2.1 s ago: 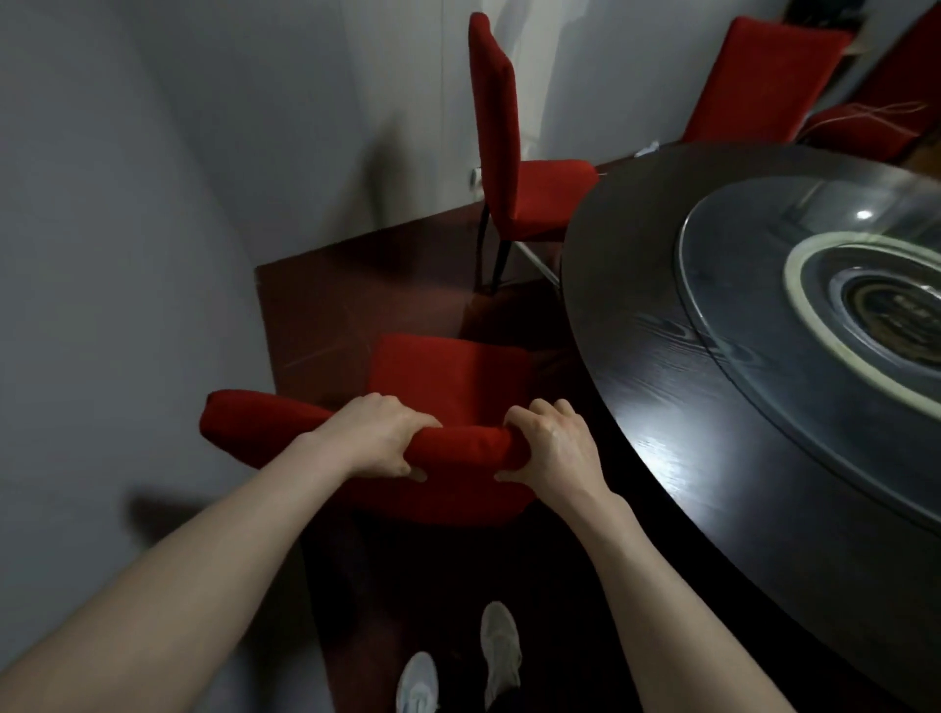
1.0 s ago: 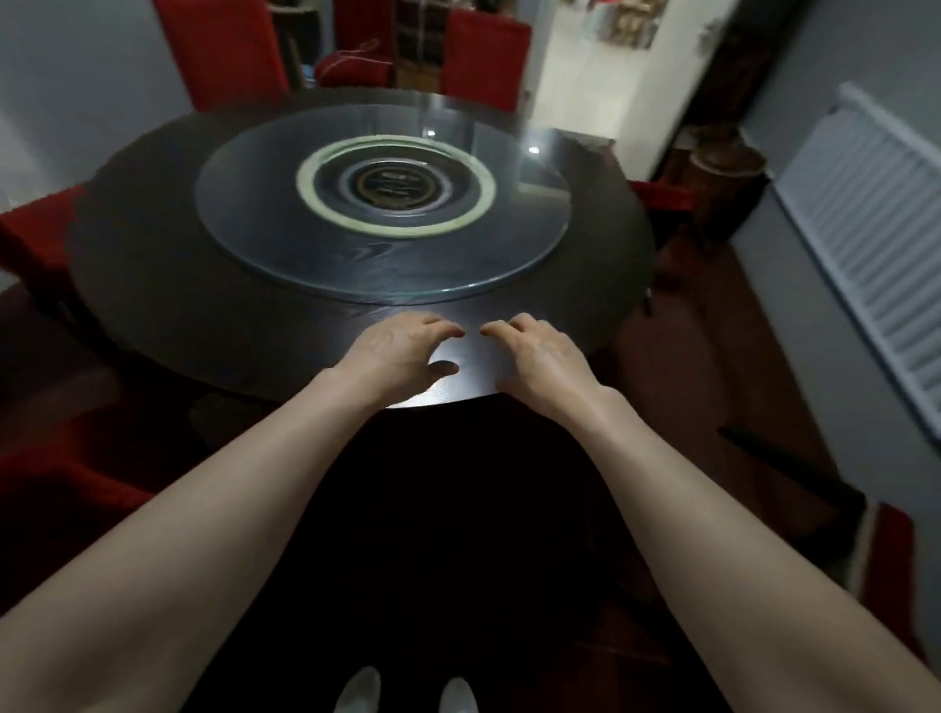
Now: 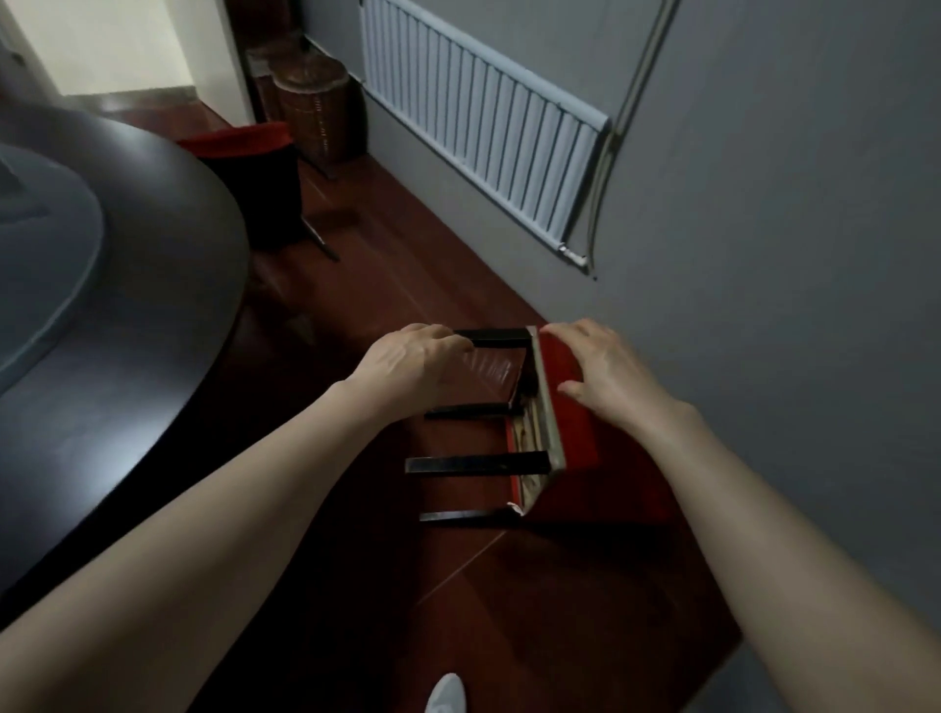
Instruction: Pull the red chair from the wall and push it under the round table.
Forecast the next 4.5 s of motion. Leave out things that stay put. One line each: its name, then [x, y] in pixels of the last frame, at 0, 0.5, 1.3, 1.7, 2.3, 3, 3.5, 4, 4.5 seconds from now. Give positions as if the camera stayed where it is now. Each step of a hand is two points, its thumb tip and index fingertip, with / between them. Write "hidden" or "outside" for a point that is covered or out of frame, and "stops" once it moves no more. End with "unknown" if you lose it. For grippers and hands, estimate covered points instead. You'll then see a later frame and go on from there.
red fabric-covered dining chair: [562, 438] [562, 438] [562, 438] [562, 438] [588, 448] [586, 450] [612, 428] [593, 369] [524, 333]
left hand: [456, 375]/[470, 337] [625, 358]/[638, 330] [716, 420]/[714, 401] [675, 469]/[672, 446] [643, 502]/[638, 470] [637, 507]/[636, 471] [674, 463]/[654, 444] [678, 411]/[635, 371] [593, 363]/[550, 322]
right hand: [560, 387]/[546, 327] [702, 379]/[698, 335] [745, 438]/[737, 418] [690, 474]/[692, 462] [642, 481]/[653, 495] [650, 479]/[649, 513] [674, 464]/[668, 482] [677, 435]/[659, 423] [599, 316]/[574, 291]

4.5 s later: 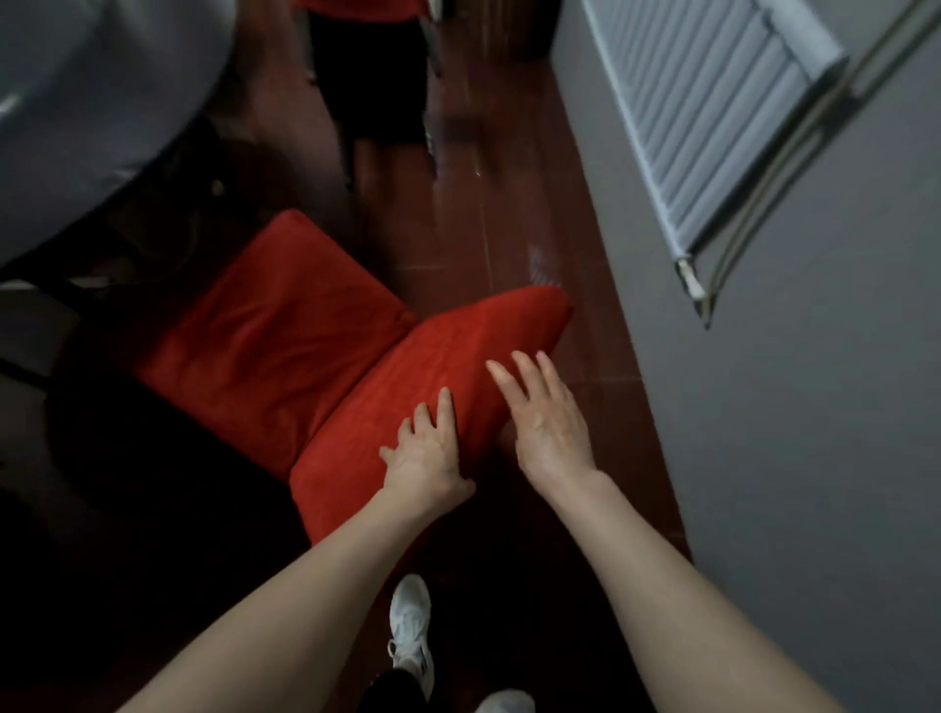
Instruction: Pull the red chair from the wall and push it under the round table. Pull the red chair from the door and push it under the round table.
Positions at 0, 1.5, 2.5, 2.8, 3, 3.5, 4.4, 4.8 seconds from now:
red fabric-covered dining chair: [353, 390] [320, 324] stops
left hand: [470, 484]/[443, 385] outside outside outside outside outside outside outside
right hand: [527, 418]/[497, 359] outside outside outside outside outside outside outside

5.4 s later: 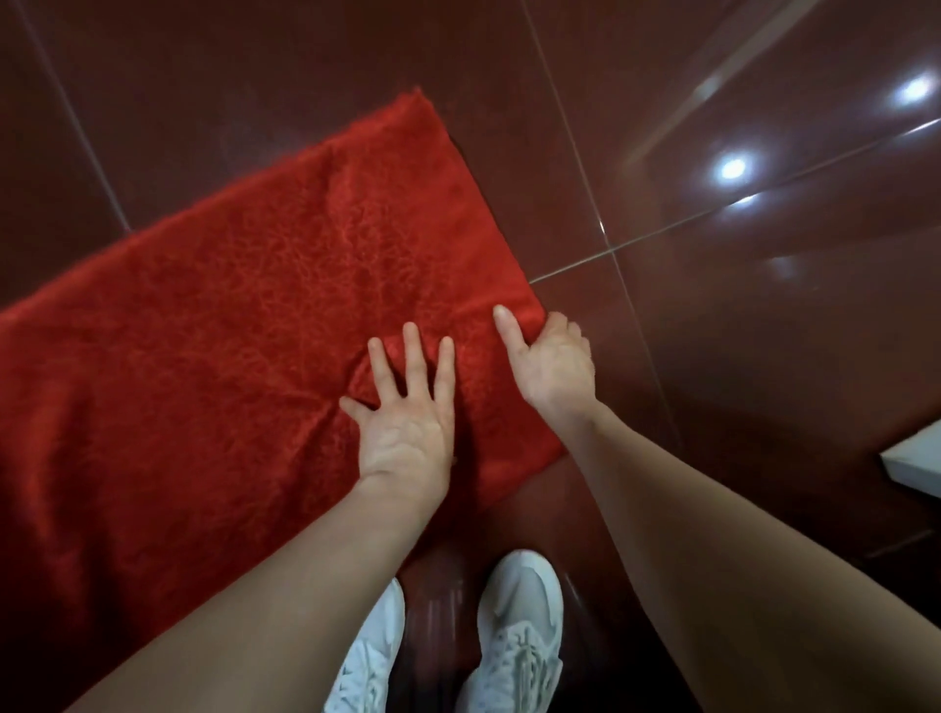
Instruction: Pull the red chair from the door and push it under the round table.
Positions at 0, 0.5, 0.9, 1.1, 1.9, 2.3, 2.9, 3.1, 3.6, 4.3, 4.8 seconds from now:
red fabric-covered dining chair: [235, 397] [221, 431] [0, 611] outside hidden hidden hidden hidden hidden hidden hidden
left hand: [451, 445]/[442, 336] [467, 486]/[445, 364] [402, 585]/[249, 394] unknown
right hand: [501, 309]/[550, 326] [545, 318]/[545, 344] [576, 415]/[581, 427] unknown

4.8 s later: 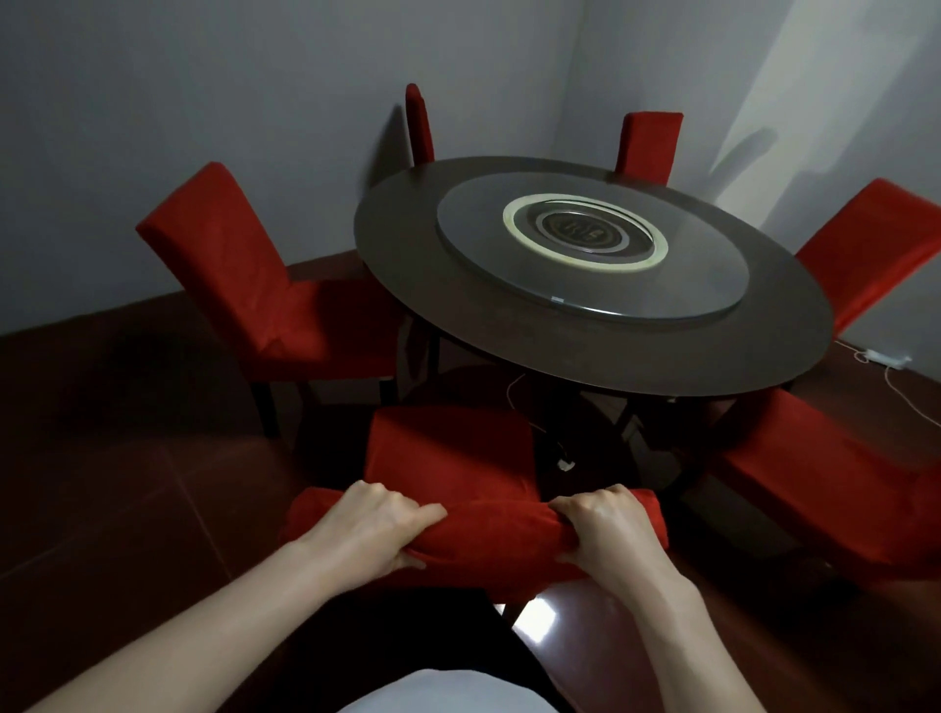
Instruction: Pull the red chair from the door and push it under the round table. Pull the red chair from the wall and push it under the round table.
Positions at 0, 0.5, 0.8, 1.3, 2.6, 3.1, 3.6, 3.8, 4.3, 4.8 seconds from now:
red fabric-covered dining chair: [265, 309] [265, 309] [265, 309] [265, 309] [265, 309] [265, 309] [267, 281] [264, 284] [254, 263] [264, 238]
red fabric-covered dining chair: [470, 515] [455, 445] [451, 423] [437, 405] hidden hidden [266, 232] stops
left hand: [434, 558]/[448, 504] [395, 447]/[419, 415] [395, 412]/[413, 388] [387, 406]/[411, 372] [102, 160]/[122, 145] [162, 158]/[193, 151] [190, 185]/[221, 186] [194, 192]/[222, 191] [200, 189]/[214, 189] [223, 185]/[238, 187]
right hand: [553, 547]/[547, 504] [500, 475]/[507, 448] [490, 436]/[499, 415] [467, 434]/[482, 400] [143, 171]/[177, 181] [163, 185]/[188, 201] [161, 189]/[198, 205] [162, 219]/[207, 212] [179, 219]/[212, 213] [216, 219]/[248, 209]

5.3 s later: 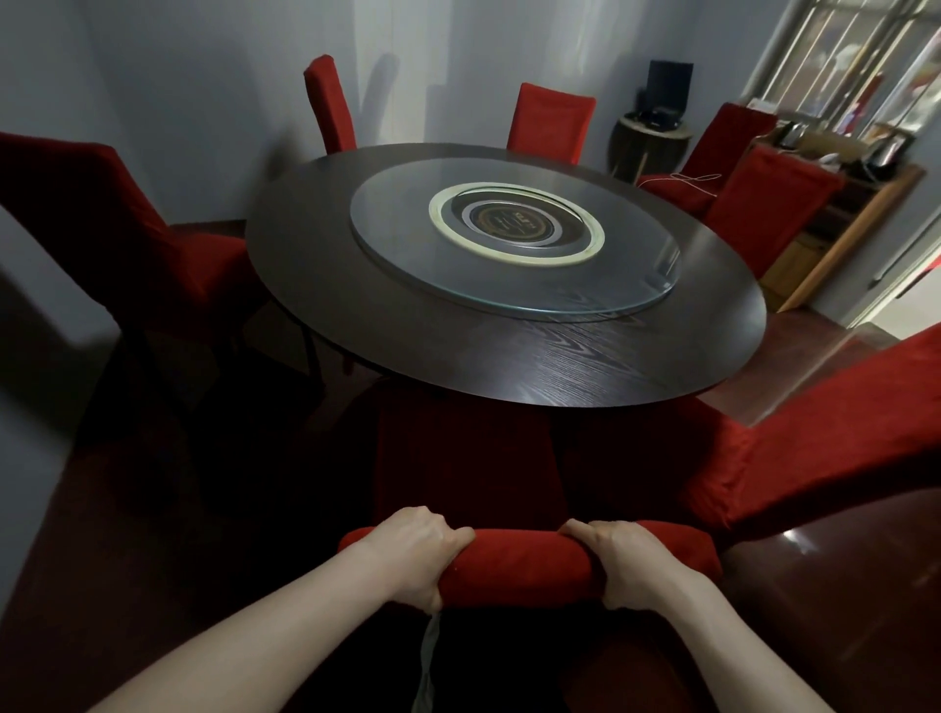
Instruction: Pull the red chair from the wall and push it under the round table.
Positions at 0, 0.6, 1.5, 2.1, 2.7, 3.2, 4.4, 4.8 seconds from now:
red fabric-covered dining chair: [125, 257] [125, 257] [125, 257] [125, 257] [125, 257] [126, 231] [128, 246] [133, 250]
red fabric-covered dining chair: [507, 544] [349, 423] stops
left hand: [436, 593]/[453, 538] [419, 504]/[424, 461] [89, 258]/[103, 218] outside/[2, 136] [6, 154]/[29, 111] [21, 166]/[55, 154] [7, 164]/[46, 160] [6, 167]/[57, 167]
right hand: [601, 585]/[557, 526] [488, 495]/[478, 444] [177, 242]/[168, 211] [65, 171]/[65, 140] [26, 130]/[60, 115] [60, 167]/[79, 160] [41, 180]/[64, 172] [14, 171]/[48, 166]

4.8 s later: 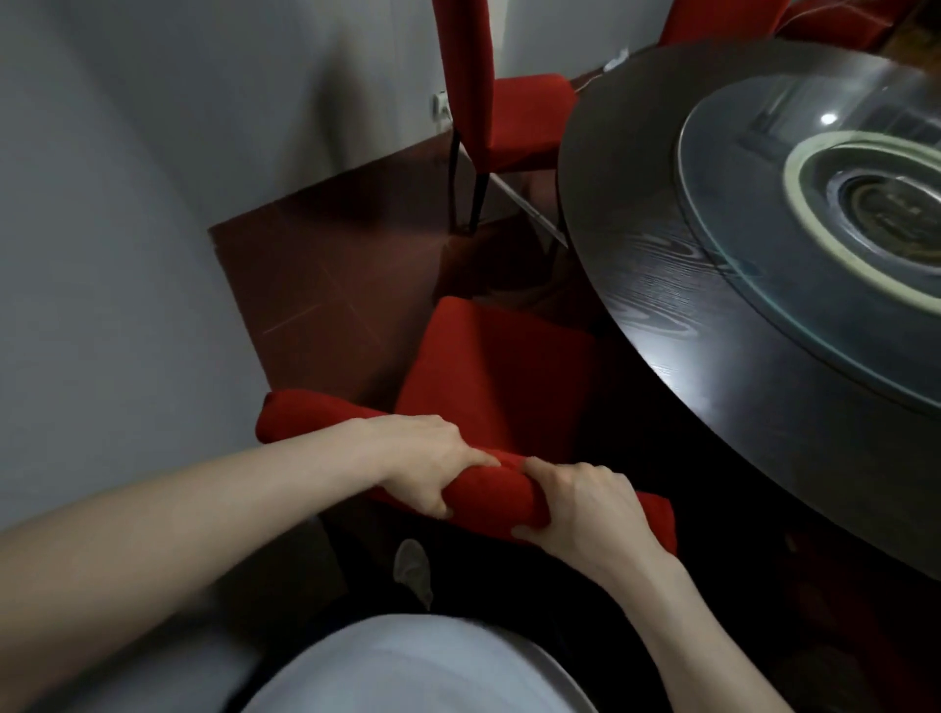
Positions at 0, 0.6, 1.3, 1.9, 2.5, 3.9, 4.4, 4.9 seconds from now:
red fabric-covered dining chair: [478, 441] [483, 425] [557, 467] [585, 487] [590, 499] [645, 458] [639, 441] [645, 427]
left hand: [461, 506]/[512, 453] [461, 460]/[486, 436] [537, 480]/[559, 469] [583, 530]/[621, 522] [581, 523]/[602, 477] [662, 425]/[675, 390] [641, 400]/[656, 365] [643, 381]/[652, 344]
right hand: [508, 525]/[512, 465] [497, 485]/[544, 465] [562, 537]/[617, 548] [612, 572]/[661, 588] [618, 580]/[657, 567] [702, 479]/[750, 465] [681, 448]/[718, 432] [678, 433]/[722, 422]

